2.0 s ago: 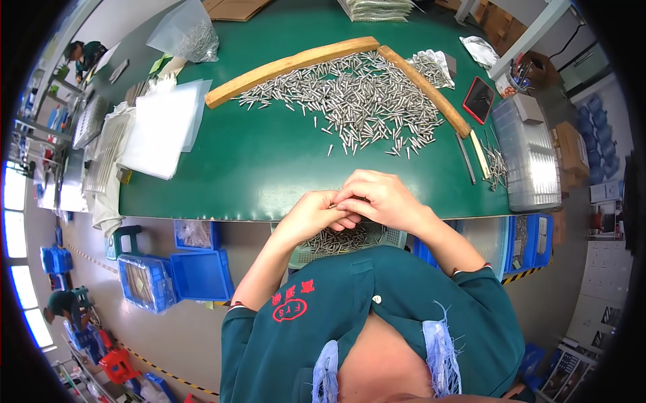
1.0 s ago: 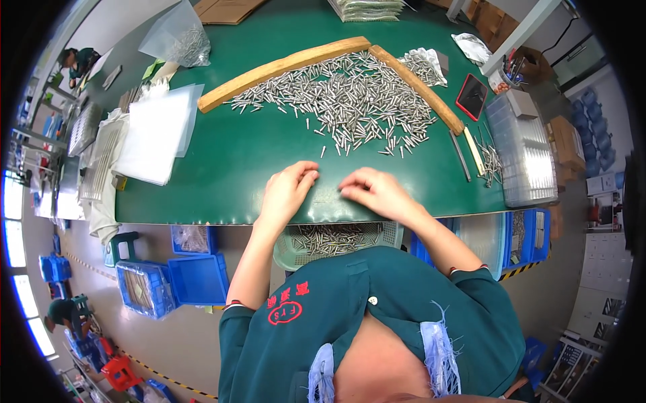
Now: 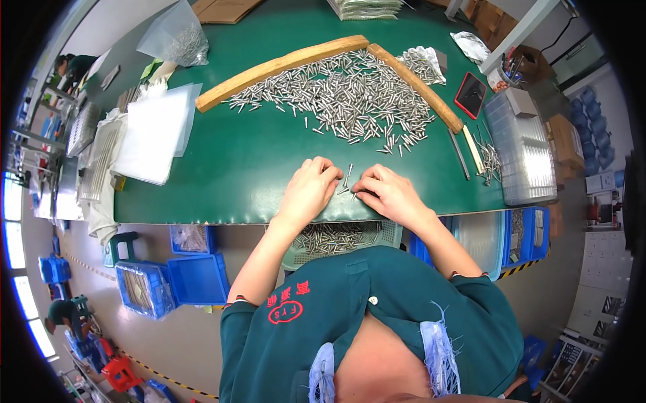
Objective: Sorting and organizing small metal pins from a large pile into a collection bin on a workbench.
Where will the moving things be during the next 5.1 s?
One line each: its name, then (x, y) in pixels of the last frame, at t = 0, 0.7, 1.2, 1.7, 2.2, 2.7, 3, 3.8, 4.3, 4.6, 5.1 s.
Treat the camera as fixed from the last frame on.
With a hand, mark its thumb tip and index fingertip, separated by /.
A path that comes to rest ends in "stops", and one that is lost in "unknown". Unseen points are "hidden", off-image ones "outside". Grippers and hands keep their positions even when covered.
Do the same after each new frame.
bunch of small metal pins: (346, 188) (341, 194) (344, 196) (337, 195) (335, 202) (333, 208) (332, 212) (332, 205) (332, 202) (330, 196) (316, 199)
left hand: (334, 186)/(336, 175) (333, 202)/(335, 194) (319, 204)/(321, 198) (327, 206)/(325, 195) (334, 229)/(343, 229) (347, 227)/(361, 228) (343, 211)/(354, 210) (343, 208)/(352, 210) (345, 207)/(350, 210) (338, 199)/(345, 200) (327, 200)/(335, 198)
right hand: (361, 198)/(360, 190) (349, 195)/(349, 188) (344, 205)/(351, 197) (339, 205)/(337, 186) (337, 209)/(335, 198) (349, 239)/(344, 224) (349, 212)/(338, 202) (353, 188)/(339, 188) (344, 202)/(343, 196) (343, 192)/(342, 192) (424, 66)/(420, 68)

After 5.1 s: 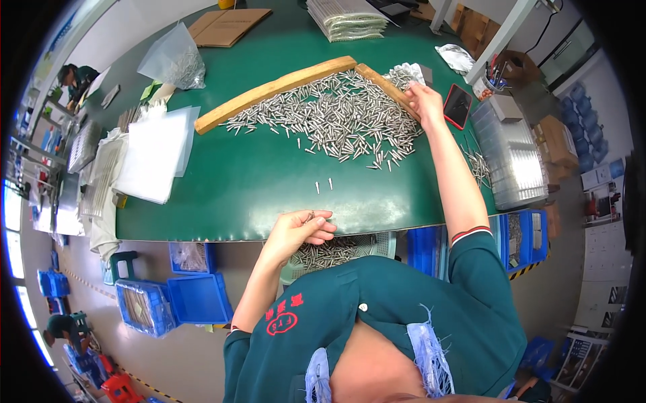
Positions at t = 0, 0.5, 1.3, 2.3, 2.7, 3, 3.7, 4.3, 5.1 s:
bunch of small metal pins: (310, 217) (319, 212) (326, 222) (336, 226) (339, 233) hidden hidden hidden hidden
bunch of small metal pins: hidden hidden hidden hidden hidden hidden hidden (332, 201) (345, 200)
left hand: (320, 217)/(328, 214) (328, 213)/(337, 211) (332, 226)/(343, 226) (339, 242)/(347, 236) (304, 223)/(311, 218) (298, 207)/(303, 200) (314, 156)/(315, 149) (316, 203)/(312, 192) (337, 216)/(342, 200)
right hand: (407, 82)/(404, 84) (329, 209)/(325, 205) (338, 221)/(325, 206) (337, 217)/(329, 219) (338, 225)/(330, 224) (334, 218)/(327, 212) (332, 187)/(333, 179) (332, 207)/(330, 194) unknown

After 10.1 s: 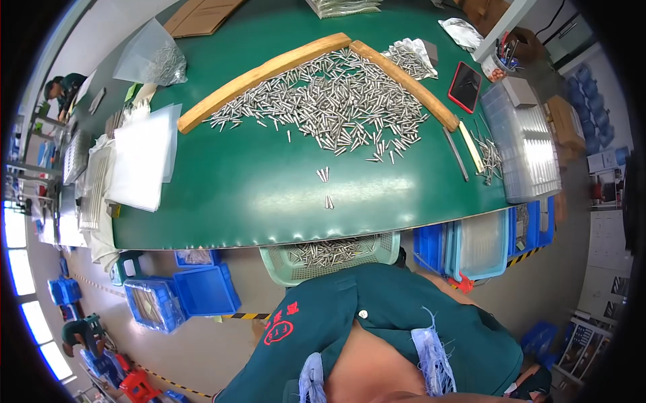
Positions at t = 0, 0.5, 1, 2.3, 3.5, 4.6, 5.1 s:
bunch of small metal pins: (326, 185) (326, 185) (326, 185) (313, 209) hidden (312, 235) (313, 241)
left hand: (249, 348)/(251, 344) (243, 352)/(245, 348) (259, 273)/(267, 275) (315, 214)/(310, 205) (339, 237)/(354, 241) (328, 227)/(338, 229) (331, 236)/(340, 233)

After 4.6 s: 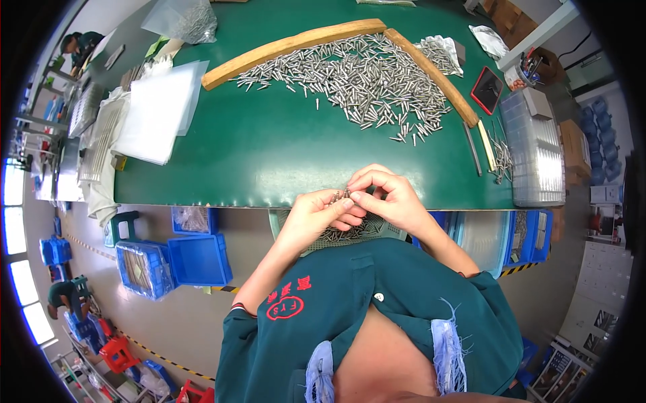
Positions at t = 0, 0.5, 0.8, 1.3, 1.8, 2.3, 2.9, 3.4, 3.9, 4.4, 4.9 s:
bunch of small metal pins: (340, 196) (338, 204) (359, 186) (358, 192) hidden hidden hidden hidden hidden hidden hidden
bunch of small metal pins: hidden hidden hidden hidden hidden hidden (360, 161) (354, 176) (351, 177) (350, 206) (349, 206)
left hand: (348, 197)/(356, 202) (348, 208)/(356, 207) (351, 209)/(360, 203) (309, 191)/(318, 186) (315, 175)/(322, 169) (370, 133)/(367, 116) (356, 171)/(359, 157) (342, 186)/(344, 172) (341, 188)/(336, 179) (344, 217)/(359, 217) (356, 212)/(370, 217)
right hand: (355, 196)/(349, 188) (348, 200)/(342, 195) (362, 173)/(349, 180) (358, 180)/(345, 182) (356, 192)/(350, 184) (393, 145)/(393, 141) (370, 166)/(372, 160) (362, 185)/(360, 168) (351, 188)/(354, 170) (352, 211)/(348, 201) (358, 227)/(351, 211)

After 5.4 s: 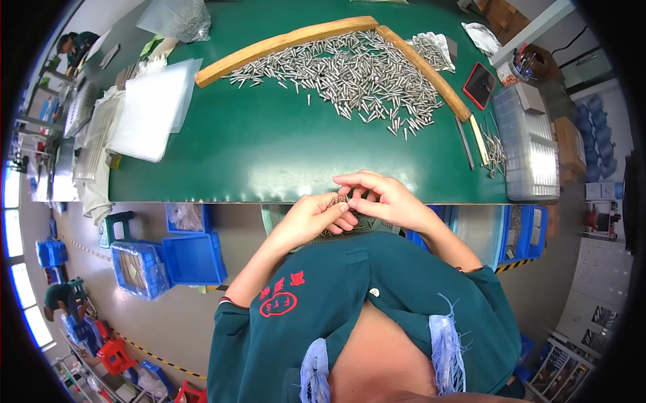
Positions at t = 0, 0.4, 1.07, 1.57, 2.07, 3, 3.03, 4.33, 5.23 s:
bunch of small metal pins: (340, 199) (335, 196) (350, 184) (347, 192) hidden hidden hidden hidden hidden
large handful of loose metal pins: hidden hidden hidden hidden (354, 97) (354, 97) (354, 97) (356, 87) (323, 121)
left hand: (345, 203)/(351, 212) (342, 199)/(347, 210) (346, 205)/(356, 201) (319, 186)/(330, 183) (330, 116)/(332, 109) (306, 123)/(307, 115) (308, 122)/(309, 114) (332, 69)/(331, 61) (341, 153)/(332, 112)
right hand: (353, 203)/(335, 181) (350, 198)/(334, 174) (349, 170)/(341, 179) (346, 180)/(337, 186) (348, 174)/(345, 169) (408, 59)/(411, 62) (417, 53)/(420, 56) (399, 67)/(384, 64) (342, 165)/(340, 122)

